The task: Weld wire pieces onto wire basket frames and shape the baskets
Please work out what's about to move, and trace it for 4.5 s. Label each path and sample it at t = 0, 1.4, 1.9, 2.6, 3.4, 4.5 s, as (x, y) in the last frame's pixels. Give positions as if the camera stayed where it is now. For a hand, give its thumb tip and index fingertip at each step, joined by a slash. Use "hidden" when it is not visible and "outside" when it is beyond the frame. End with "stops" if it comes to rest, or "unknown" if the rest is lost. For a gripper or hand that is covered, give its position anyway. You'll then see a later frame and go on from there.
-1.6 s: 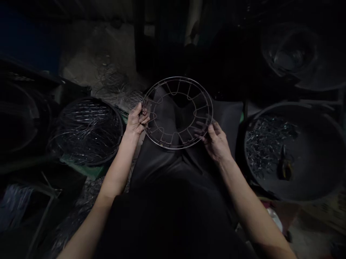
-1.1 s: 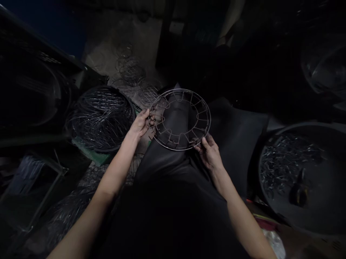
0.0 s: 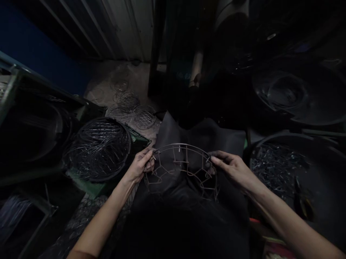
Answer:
round wire basket frame: (181, 171) (180, 174) (181, 173) (184, 177) (188, 149) (192, 168)
left hand: (152, 151)/(154, 153) (157, 151)/(157, 151) (158, 150)/(159, 151) (163, 145)/(167, 146) (184, 121)/(184, 121) (199, 135)/(187, 137)
right hand: (206, 154)/(202, 155) (214, 172)/(206, 172) (218, 163)/(209, 156) (221, 168)/(220, 176) (204, 125)/(204, 131) (215, 136)/(206, 134)

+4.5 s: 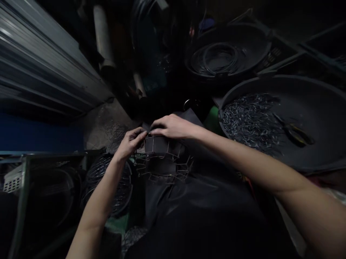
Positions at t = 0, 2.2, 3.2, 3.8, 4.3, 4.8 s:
round wire basket frame: (164, 158) (163, 156) (163, 156) (168, 150) stops
round wire grate with parallel bars: hidden (99, 195) (102, 189) (161, 148) stops
left hand: (148, 132)/(146, 138) (120, 165)/(120, 162) (105, 183)/(107, 183) (148, 133)/(151, 131) (151, 137)/(152, 132) (148, 139)/(150, 134)

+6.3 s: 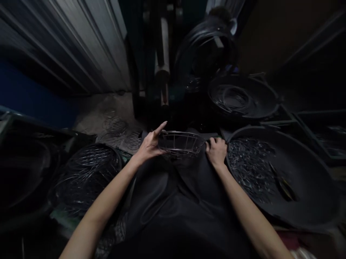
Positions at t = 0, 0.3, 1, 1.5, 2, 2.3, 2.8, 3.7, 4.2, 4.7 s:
round wire basket frame: (180, 144) (171, 145) (178, 152) (183, 146) (180, 144) (181, 145) (175, 137) (173, 126) (169, 115) (167, 112)
round wire grate with parallel bars: (180, 147) (172, 149) (178, 156) (182, 150) (180, 149) (181, 150) (175, 142) (172, 131) (169, 120) (166, 116)
small bent wire piece: hidden hidden hidden hidden (207, 164) (196, 150) (181, 142) (174, 125) (170, 115) (168, 112)
left hand: (169, 151)/(163, 123) (169, 145)/(181, 128) (162, 161)/(158, 139) (172, 150)/(176, 133) (170, 149)/(172, 130) (171, 149)/(174, 134) (166, 143)/(170, 127) (165, 136)/(165, 118) (161, 126)/(159, 109) (160, 123)/(158, 106)
right hand: (206, 142)/(208, 140) (221, 141)/(224, 141) (233, 167)/(237, 165) (254, 165)/(255, 166) (212, 160)/(213, 160) (195, 152)/(197, 150) (182, 142)/(182, 142) (176, 131)/(175, 130) (171, 121)/(171, 121) (169, 118)/(169, 118)

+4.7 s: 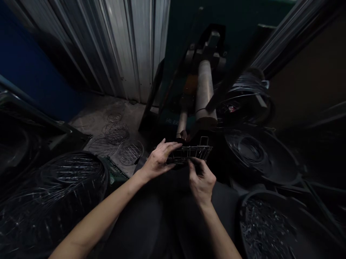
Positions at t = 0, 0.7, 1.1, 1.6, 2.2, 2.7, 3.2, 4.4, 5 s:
round wire basket frame: (189, 153) (186, 148) (185, 147) (188, 149) (190, 191) (192, 187) (191, 175) (187, 154) (185, 148)
round wire grate with parallel bars: (187, 158) (184, 154) (184, 152) (187, 156) (189, 201) (191, 197) (189, 182) (185, 160) (184, 154)
small bent wire piece: hidden hidden hidden hidden hidden (239, 220) (193, 172) (187, 154) (187, 147)
left hand: (176, 163)/(181, 145) (174, 156)/(179, 140) (173, 154)/(179, 139) (172, 158)/(176, 141) (177, 201)/(175, 165) (178, 193)/(180, 171) (178, 180)/(185, 161) (176, 163)/(180, 146) (176, 155)/(180, 139)
right hand: (190, 162)/(189, 160) (188, 156)/(187, 155) (187, 155)/(187, 153) (229, 184)/(228, 177) (249, 245)/(251, 249) (240, 221)/(239, 219) (194, 180)/(193, 178) (187, 160)/(187, 159) (187, 154)/(187, 153)

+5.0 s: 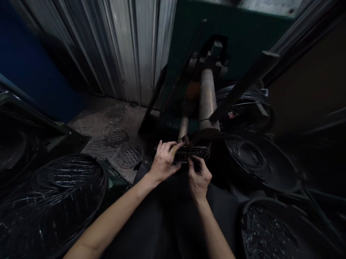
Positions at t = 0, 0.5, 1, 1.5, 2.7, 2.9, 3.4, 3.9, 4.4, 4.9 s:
round wire basket frame: (188, 153) (188, 154) (185, 164) (194, 171) (186, 157) (187, 154) (185, 152) (191, 182) (191, 205) (190, 202)
round wire grate with parallel bars: (187, 160) (187, 161) (184, 170) (194, 179) (186, 163) (185, 160) (185, 158) (190, 190) (188, 213) (187, 210)
small bent wire piece: hidden hidden hidden (246, 216) (190, 155) (190, 152) (189, 153) (197, 184) (194, 202) (193, 201)
left hand: (178, 160)/(183, 144) (176, 166)/(175, 140) (166, 169)/(168, 151) (179, 177)/(184, 159) (182, 166)/(184, 151) (182, 164)/(184, 147) (181, 161)/(184, 149) (185, 195)/(185, 181) (178, 215)/(181, 187) (172, 206)/(181, 187)
right hand: (189, 159)/(189, 158) (212, 180)/(216, 172) (246, 239)/(250, 249) (249, 220)/(245, 217) (191, 162)/(190, 162) (190, 158)/(190, 158) (189, 158)/(189, 157) (197, 195)/(202, 192) (193, 213)/(191, 209) (192, 210)/(189, 208)

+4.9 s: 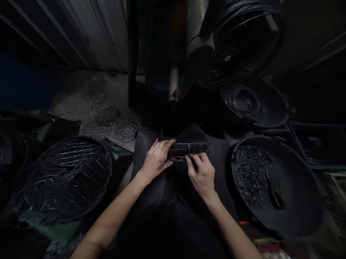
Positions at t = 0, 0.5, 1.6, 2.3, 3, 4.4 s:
round wire basket frame: (185, 152) (185, 151) (182, 129) (178, 114) stops
round wire grate with parallel bars: (184, 158) (184, 157) (181, 136) (176, 121) (175, 117) (178, 120)
small bent wire piece: (189, 150) (190, 148) (188, 126) (180, 111) (179, 107) hidden
left hand: (171, 159)/(176, 141) (171, 157)/(174, 139) (167, 139)/(170, 121) (163, 126)/(163, 108) (162, 122)/(163, 105) (164, 121)/(164, 106)
right hand: (188, 157)/(186, 156) (190, 153)/(187, 152) (186, 131)/(186, 135) (179, 115)/(178, 117) (178, 111)/(178, 115) (224, 147)/(222, 144)

